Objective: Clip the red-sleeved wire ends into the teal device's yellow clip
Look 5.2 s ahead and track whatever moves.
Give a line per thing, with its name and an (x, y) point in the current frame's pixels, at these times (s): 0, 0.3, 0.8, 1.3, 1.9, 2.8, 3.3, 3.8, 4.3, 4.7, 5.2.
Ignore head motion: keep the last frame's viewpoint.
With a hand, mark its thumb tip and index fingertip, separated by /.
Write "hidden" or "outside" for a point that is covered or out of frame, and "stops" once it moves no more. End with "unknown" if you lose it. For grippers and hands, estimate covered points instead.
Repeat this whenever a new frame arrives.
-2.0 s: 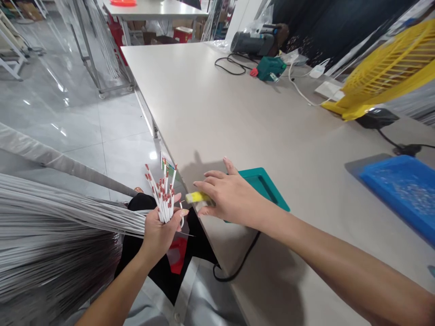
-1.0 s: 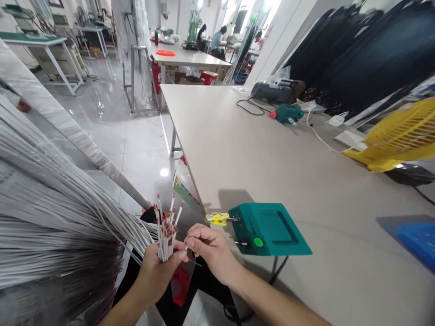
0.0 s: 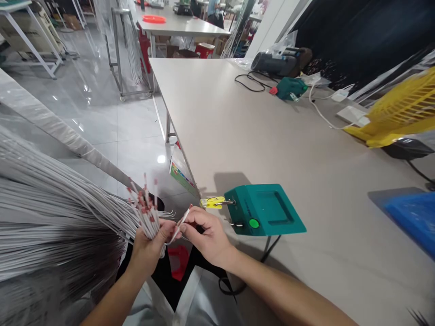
bundle of white wires with red-sleeved ends: (148, 217) (157, 222) (162, 220) (158, 226) (149, 221) (149, 221) (159, 224) (161, 228) (153, 223) (156, 218) (175, 196)
left hand: (171, 222)/(174, 226) (176, 225)/(177, 224) (183, 230)/(182, 231) (179, 235)/(178, 244) (176, 235)/(176, 240) (172, 229)/(175, 232) (181, 234)/(183, 237) (181, 235)/(181, 244) (175, 232)/(178, 233) (179, 227)/(179, 218) (198, 208)/(192, 194)
right hand: (181, 224)/(181, 234) (179, 232)/(177, 242) (184, 221)/(179, 226) (186, 228)/(178, 223) (179, 231)/(177, 236) (190, 231)/(185, 236) (185, 233)/(186, 234) (185, 226)/(180, 234) (186, 225)/(181, 227) (202, 220)/(198, 216) (226, 203)/(224, 207)

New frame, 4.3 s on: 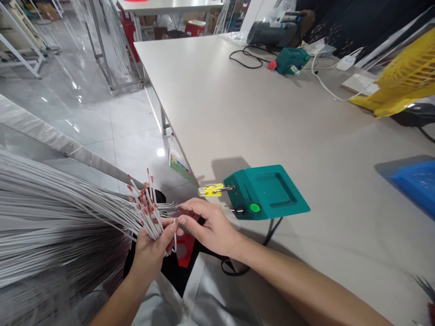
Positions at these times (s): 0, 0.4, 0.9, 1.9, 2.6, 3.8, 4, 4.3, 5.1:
bundle of white wires with red-sleeved ends: (150, 217) (154, 212) (171, 188) (171, 193) (154, 214) stops
left hand: (174, 224)/(177, 224) (177, 219)/(177, 210) (195, 198)/(189, 184) (191, 203)/(186, 192) (178, 229)/(179, 229) (177, 217)/(178, 215) (176, 214)/(178, 216) (180, 220)/(180, 219) (176, 222)/(175, 229)
right hand: (183, 216)/(179, 219) (200, 210)/(195, 206) (224, 190)/(222, 194) (211, 206)/(209, 178) (192, 213)/(189, 214) (180, 220)/(179, 231) (184, 217)/(177, 221) (183, 217)/(177, 219) (191, 215)/(182, 213)

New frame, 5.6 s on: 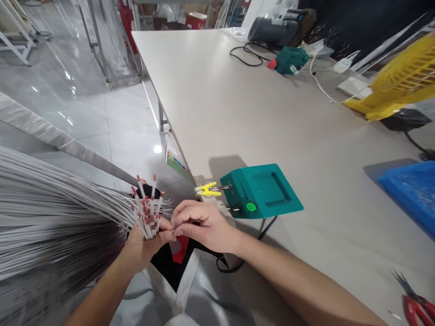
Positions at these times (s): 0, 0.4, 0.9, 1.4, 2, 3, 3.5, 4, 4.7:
bundle of white wires with red-sleeved ends: (148, 218) (147, 214) (155, 220) (147, 217) (159, 202) (179, 185) (171, 188) (154, 203) (161, 210)
left hand: (174, 232)/(173, 238) (174, 223)/(176, 227) (176, 224)/(180, 229) (174, 221)/(177, 222) (180, 210)/(176, 197) (200, 197)/(191, 184) (192, 200)/(185, 186) (177, 214)/(178, 217) (181, 223)/(178, 227)
right hand: (175, 229)/(174, 234) (174, 220)/(172, 222) (181, 222)/(181, 223) (185, 219)/(181, 217) (209, 199)/(205, 186) (217, 191)/(220, 190) (210, 203)/(207, 180) (182, 215)/(176, 215) (179, 219)/(172, 218)

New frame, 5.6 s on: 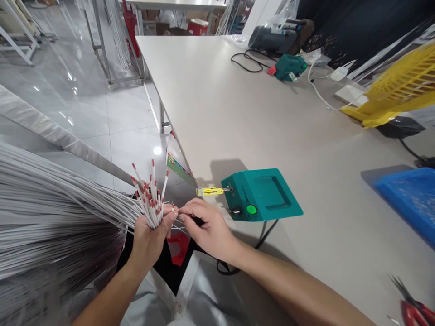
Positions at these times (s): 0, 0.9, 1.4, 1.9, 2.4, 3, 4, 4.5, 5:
bundle of white wires with red-sleeved ends: (152, 207) (156, 210) (160, 220) (152, 212) (157, 219) (162, 218) (175, 188) (179, 190) (162, 197)
left hand: (175, 213)/(179, 214) (179, 218)/(180, 224) (180, 231)/(179, 240) (176, 223)/(177, 227) (177, 228)/(181, 233) (183, 230)/(183, 232) (198, 199)/(191, 185) (199, 200)/(192, 187) (184, 207)/(182, 203)
right hand: (184, 216)/(178, 220) (185, 211)/(182, 220) (185, 230)/(180, 238) (178, 222)/(175, 227) (184, 224)/(184, 225) (184, 226)/(183, 229) (225, 191)/(223, 197) (212, 201)/(209, 178) (205, 211)/(198, 194)

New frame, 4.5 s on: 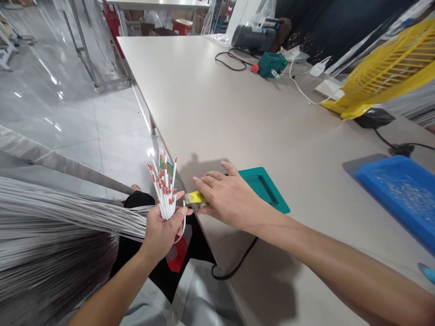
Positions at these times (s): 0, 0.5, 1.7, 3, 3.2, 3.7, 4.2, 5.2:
bundle of white wires with red-sleeved ends: (166, 197) (146, 206) (158, 224) (149, 221) (157, 224) (158, 219) (142, 218) (135, 225)
left hand: (185, 206)/(180, 193) (170, 216)/(169, 211) (176, 240)/(171, 249) (169, 230)/(170, 232) (170, 234)/(172, 236) (169, 232)/(164, 246) (164, 228)/(164, 231) (161, 232)/(163, 235)
right hand: (200, 206)/(196, 182) (190, 220)/(183, 202) (164, 231)/(163, 233) (173, 227)/(169, 230) (178, 231)/(173, 237) (174, 233)/(176, 236) (180, 222)/(172, 223) (163, 228)/(160, 231)

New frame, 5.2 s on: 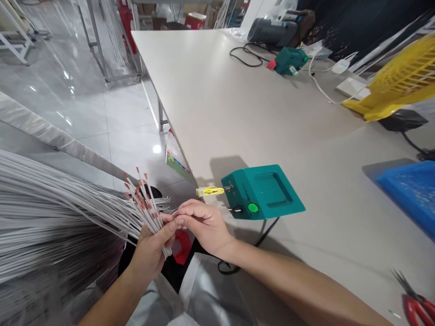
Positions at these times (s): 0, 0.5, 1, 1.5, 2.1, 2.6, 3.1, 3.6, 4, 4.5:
bundle of white wires with red-sleeved ends: (150, 213) (155, 217) (160, 217) (164, 213) (163, 207) (169, 192) (179, 188) (175, 190) (158, 199) (156, 214)
left hand: (175, 221)/(176, 224) (176, 222)/(176, 227) (180, 226)/(181, 232) (181, 223)/(180, 228) (186, 218)/(184, 212) (193, 203)/(186, 188) (202, 198)/(193, 184) (198, 201)/(193, 190) (183, 209)/(181, 204) (179, 224)/(180, 226)
right hand: (177, 216)/(175, 220) (184, 226)/(184, 229) (184, 222)/(180, 228) (190, 228)/(194, 230) (210, 211)/(207, 206) (220, 192)/(221, 190) (221, 188)/(224, 194) (214, 201)/(209, 180) (205, 210)/(198, 194) (199, 206)/(192, 211)

